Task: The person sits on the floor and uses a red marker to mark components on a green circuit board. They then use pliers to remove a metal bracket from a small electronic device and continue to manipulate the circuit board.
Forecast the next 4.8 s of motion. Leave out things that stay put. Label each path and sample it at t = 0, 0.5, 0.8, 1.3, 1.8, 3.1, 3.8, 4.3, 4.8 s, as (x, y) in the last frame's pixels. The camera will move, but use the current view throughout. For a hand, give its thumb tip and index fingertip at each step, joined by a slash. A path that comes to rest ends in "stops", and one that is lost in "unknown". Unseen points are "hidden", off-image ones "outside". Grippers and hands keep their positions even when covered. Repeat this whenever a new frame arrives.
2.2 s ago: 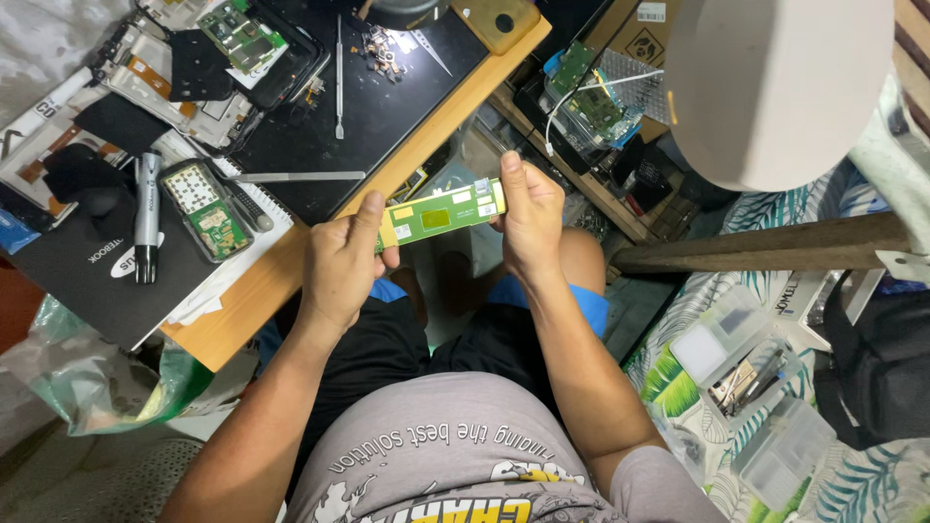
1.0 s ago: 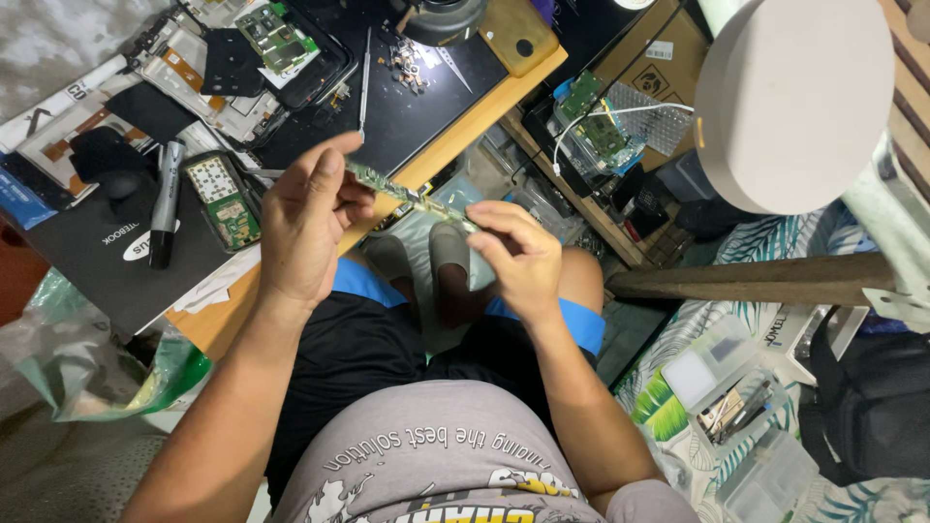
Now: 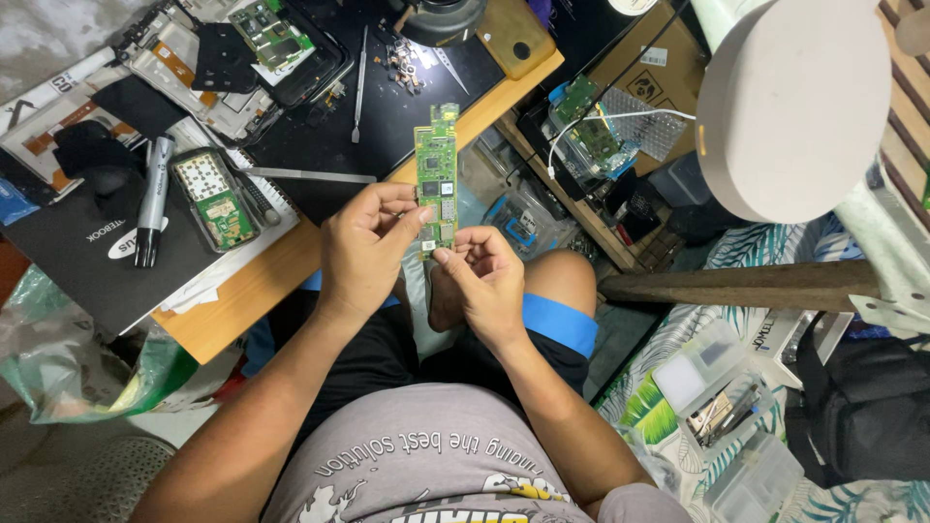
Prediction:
long green circuit board: (437, 183) (451, 186) (450, 193) (451, 198) (448, 197) (449, 186) (431, 178) (432, 182) (439, 185)
left hand: (425, 213)/(417, 196) (431, 208)/(419, 193) (420, 199)/(417, 194) (420, 204)/(413, 204) (419, 204)/(411, 205) (420, 188)/(415, 190) (408, 179)/(409, 184) (409, 187)/(409, 187) (413, 189)/(419, 190)
right hand: (441, 254)/(450, 239) (436, 258)/(447, 248) (432, 267)/(445, 257) (430, 271)/(444, 260) (430, 268)/(444, 261) (434, 259)/(444, 246) (455, 247)/(439, 237) stops

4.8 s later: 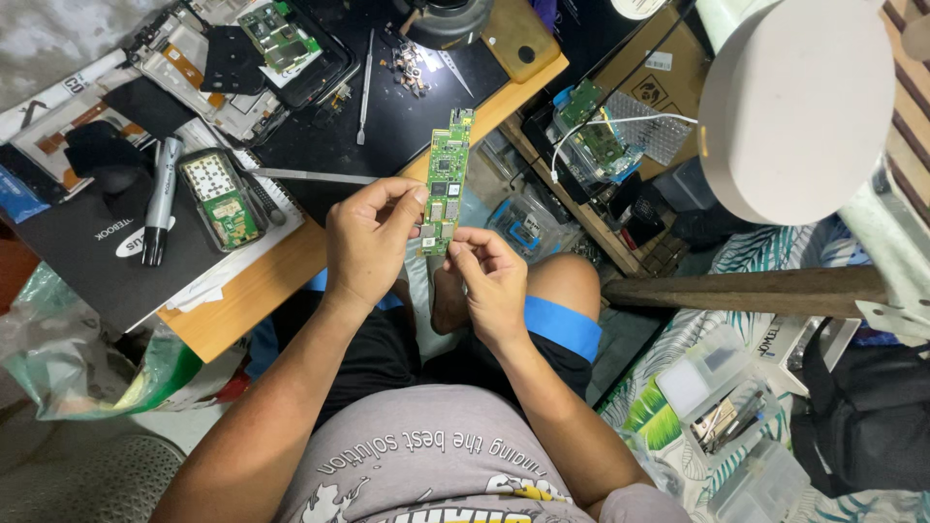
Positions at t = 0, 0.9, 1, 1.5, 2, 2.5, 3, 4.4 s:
left hand: (422, 189)/(427, 189) (424, 187)/(429, 188) (424, 186)/(429, 187) (423, 187)/(428, 188) (420, 186)/(427, 188) (421, 188)/(428, 190) (422, 190)/(427, 191) (433, 222)/(442, 227)
right hand: (455, 247)/(452, 236) (454, 245)/(453, 234) (453, 245)/(453, 235) (454, 248)/(454, 237) (454, 250)/(455, 240) (453, 250)/(452, 239) (452, 249)/(451, 239) (504, 221)/(505, 209)

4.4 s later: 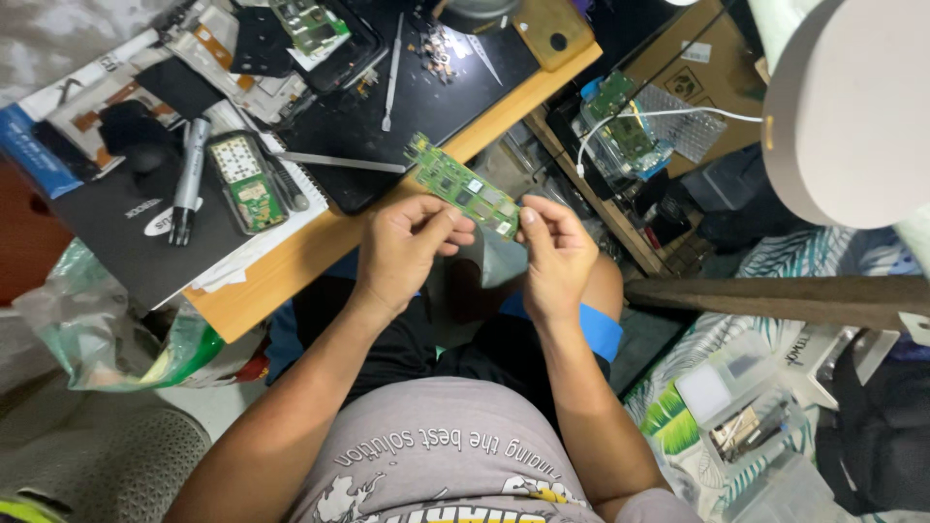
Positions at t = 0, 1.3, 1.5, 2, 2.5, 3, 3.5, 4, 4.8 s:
long green circuit board: (464, 189) (505, 236) (505, 237) (502, 248) (499, 244) (466, 243) (458, 238) stops
left hand: (453, 210)/(461, 215) (473, 233)/(479, 220) (473, 233)/(479, 222) (473, 244)/(480, 232) (471, 242)/(478, 231) (458, 220)/(470, 217) stops
right hand: (525, 211)/(525, 198) (543, 210)/(551, 180) (543, 210)/(551, 181) (538, 211)/(546, 182) (535, 214)/(543, 185) (517, 237)/(538, 191) (510, 254)/(528, 210) stops

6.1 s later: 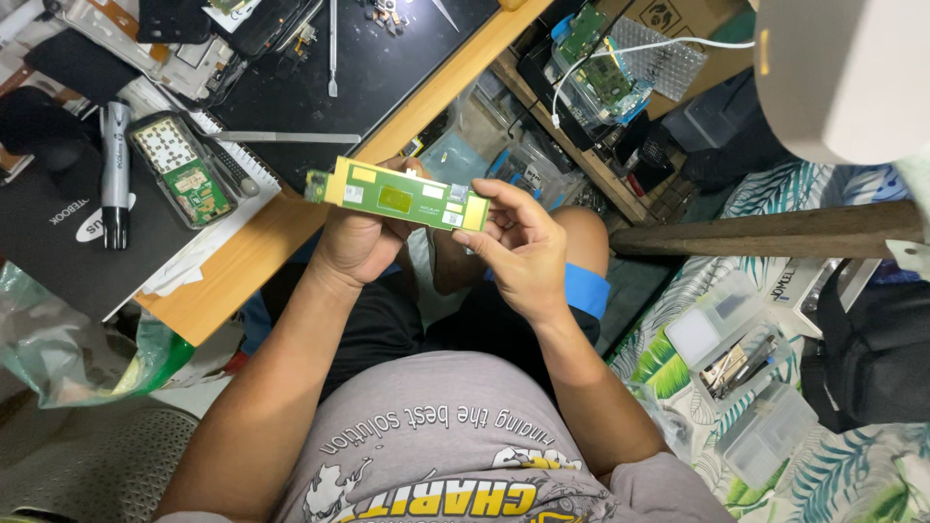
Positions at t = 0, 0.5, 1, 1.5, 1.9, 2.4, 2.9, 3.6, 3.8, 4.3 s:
long green circuit board: (400, 196) (462, 153) (664, 187) (629, 126) (600, 81) stops
left hand: (400, 180)/(418, 179) (406, 204)/(414, 209) (388, 261)/(386, 257) (394, 266)/(388, 263) (389, 260)/(392, 253) (374, 319)/(363, 317) (134, 328)/(134, 313) (160, 260)/(122, 252) (247, 213)/(143, 184) (218, 215)/(133, 184)
right hand: (463, 237)/(478, 185) (507, 204)/(484, 225) (659, 216)/(651, 213) (637, 147)/(628, 144) (645, 114)/(638, 121) (529, 179)/(545, 164) (535, 177)/(551, 163) stops

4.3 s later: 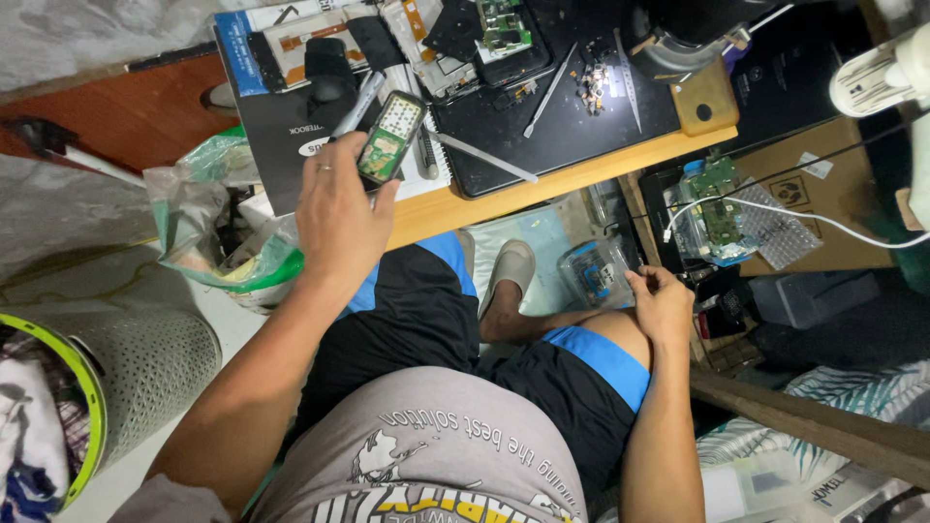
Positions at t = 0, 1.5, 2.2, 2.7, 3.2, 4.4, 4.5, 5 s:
opened keypad phone with exposed green board: (389, 139) (563, 295) (561, 286) (541, 293) (537, 286) (548, 288) (547, 289) (539, 290)
left hand: (395, 189)/(361, 137) (548, 280)/(562, 283) (546, 260)/(565, 274) (536, 268)/(551, 276) (539, 281)/(547, 289) (536, 277)/(558, 286) (538, 278)/(558, 287) (544, 299)/(559, 300)
right hand: (630, 273)/(645, 270) (591, 328)/(574, 317) (582, 320)/(558, 313) (559, 309)/(559, 299) stops

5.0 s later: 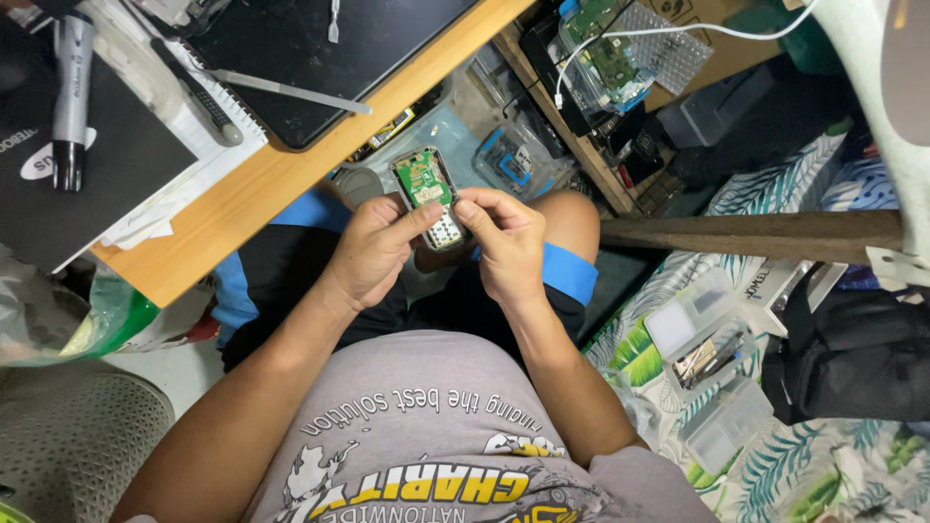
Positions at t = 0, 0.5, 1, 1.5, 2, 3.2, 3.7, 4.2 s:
opened keypad phone with exposed green board: (429, 199) (429, 199) (440, 194) (448, 193) (469, 197) (481, 201) (471, 208) (446, 213)
left hand: (432, 208)/(451, 202) (431, 210)/(448, 201) (429, 217)/(443, 219) (443, 221)/(440, 212) (472, 245)/(456, 198) (483, 257)/(441, 166) (470, 252)/(456, 198) (429, 213)/(444, 225)
right hand: (460, 207)/(457, 197) (463, 204)/(456, 195) (473, 199)/(465, 189) (453, 221)/(453, 181) (499, 196)/(460, 175) (510, 191)/(460, 180) (486, 218)/(470, 186) (441, 232)/(466, 180)

